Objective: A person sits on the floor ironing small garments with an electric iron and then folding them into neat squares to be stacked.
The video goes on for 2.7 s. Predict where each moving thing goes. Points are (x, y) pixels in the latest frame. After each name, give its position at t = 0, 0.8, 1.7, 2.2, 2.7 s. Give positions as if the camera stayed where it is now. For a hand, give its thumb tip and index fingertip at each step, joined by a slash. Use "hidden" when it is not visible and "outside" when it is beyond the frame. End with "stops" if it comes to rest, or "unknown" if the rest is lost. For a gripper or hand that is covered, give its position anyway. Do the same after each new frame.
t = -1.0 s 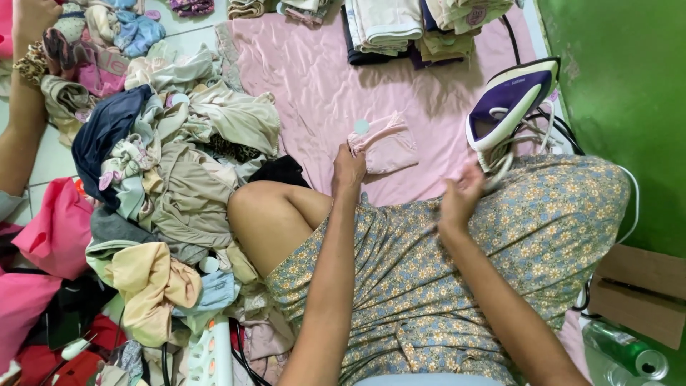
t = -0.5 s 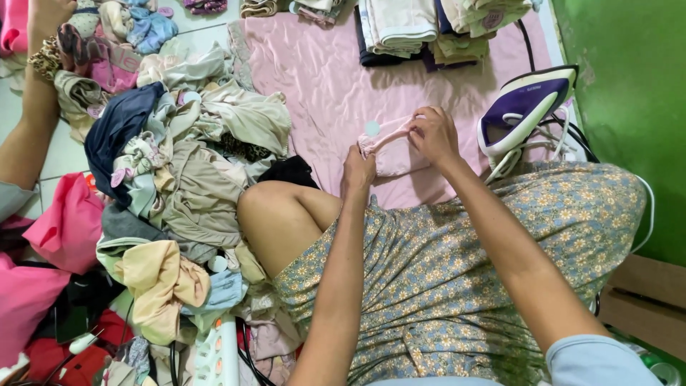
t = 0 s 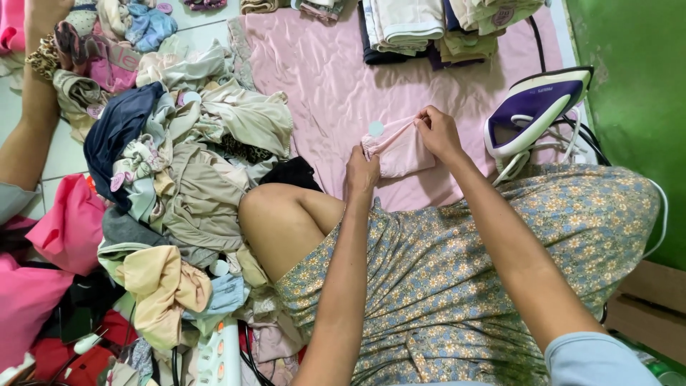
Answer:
small light pink garment: (400, 149) (398, 148) outside (407, 6) (407, 6)
left hand: (375, 157)/(367, 155) (379, 151)/(375, 145) (409, 21)/(414, 12) (415, 38)/(420, 18) (314, 163)/(306, 145)
right hand: (416, 122)/(416, 120) (448, 143)/(457, 136) (453, 138)/(463, 131) (453, 138)/(461, 133) (448, 144)/(458, 137)

